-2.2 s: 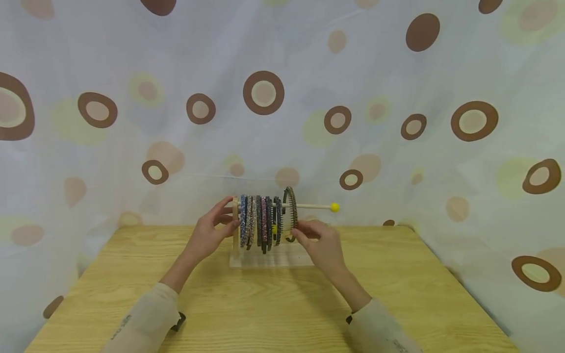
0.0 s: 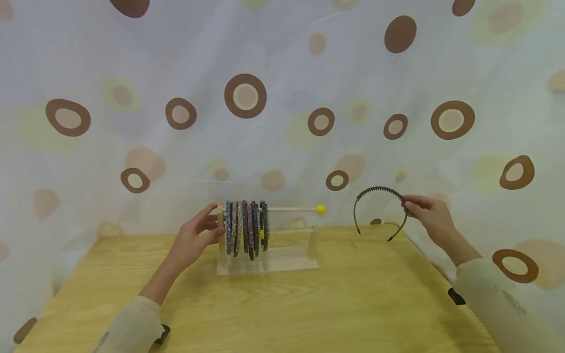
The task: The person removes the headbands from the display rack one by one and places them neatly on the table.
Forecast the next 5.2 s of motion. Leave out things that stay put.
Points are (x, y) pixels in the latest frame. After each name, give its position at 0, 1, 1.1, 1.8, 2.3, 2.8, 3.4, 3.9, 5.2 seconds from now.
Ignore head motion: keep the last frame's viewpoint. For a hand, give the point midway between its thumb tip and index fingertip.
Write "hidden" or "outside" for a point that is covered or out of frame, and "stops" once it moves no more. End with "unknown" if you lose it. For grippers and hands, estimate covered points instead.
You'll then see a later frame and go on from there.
brown toothed headband: (380, 210) (380, 229) (380, 232) (377, 238) stops
black toothed headband: (265, 225) (265, 225) (265, 225) (265, 225) (265, 225) (265, 225) (265, 225) (265, 223) (285, 201)
right hand: (404, 200) (399, 221) (397, 223) (391, 221) (362, 201) (311, 213) (277, 229) (271, 237) (295, 218)

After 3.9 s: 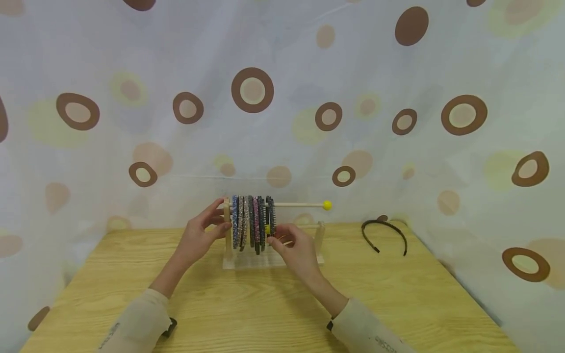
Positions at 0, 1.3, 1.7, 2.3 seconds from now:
black toothed headband: (271, 219) (291, 197) (305, 186) (336, 185)
right hand: (278, 232) (301, 214) (317, 204) (354, 197)

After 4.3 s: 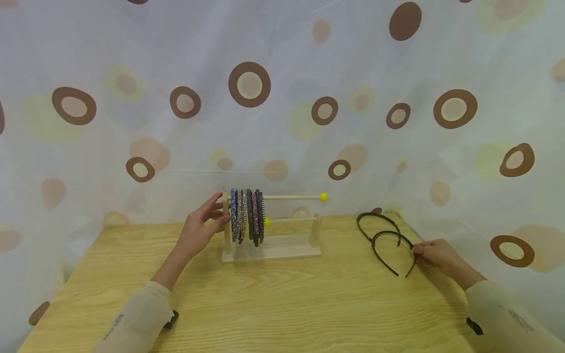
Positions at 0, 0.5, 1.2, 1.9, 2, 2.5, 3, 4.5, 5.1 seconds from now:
dark beaded headband: (261, 216) (261, 216) (261, 216) (261, 216) (261, 216) (261, 216) (261, 215) (272, 187) (300, 167)
right hand: (415, 245) (416, 247) (404, 230) (331, 210) (320, 211) (275, 220) (267, 228) (288, 208) (318, 191)

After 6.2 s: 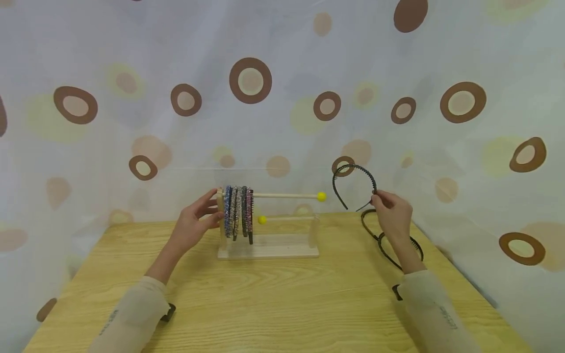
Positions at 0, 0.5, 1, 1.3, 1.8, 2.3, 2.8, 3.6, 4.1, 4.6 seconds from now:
dark beaded headband: (354, 186) (349, 212) (343, 220) (342, 223) stops
right hand: (376, 192) (369, 206) (365, 216) (366, 221) (368, 221) (359, 200) (324, 204) (260, 219) stops

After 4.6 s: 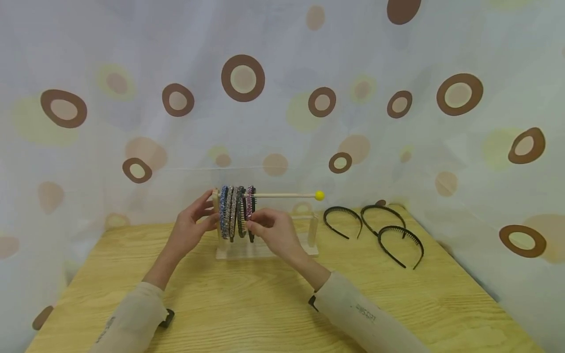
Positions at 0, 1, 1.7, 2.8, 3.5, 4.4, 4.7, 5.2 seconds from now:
pink beaded headband: (251, 212) (279, 168) (307, 167) (365, 242) (354, 252) stops
right hand: (255, 220) (292, 188) (331, 183) (392, 237) (378, 241) (370, 226) (341, 214) (290, 219)

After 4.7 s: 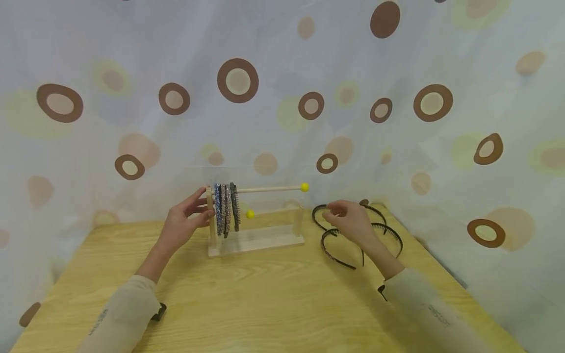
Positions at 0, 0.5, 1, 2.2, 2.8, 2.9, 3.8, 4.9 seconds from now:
gray beaded headband: (235, 207) (235, 207) (235, 207) (237, 208) (252, 185) (254, 180) (303, 153) (299, 206)
wooden display rack with yellow knobs: (256, 220) (256, 220) (256, 220) (256, 220) (256, 220) (256, 219) (237, 215) (217, 214)
left hand: (220, 198) (219, 198) (220, 198) (219, 198) (219, 199) (219, 199) (197, 195) (176, 193)
right hand: (329, 210) (281, 215) (247, 229) (242, 228) (262, 205) (267, 200) (324, 170) (322, 201)

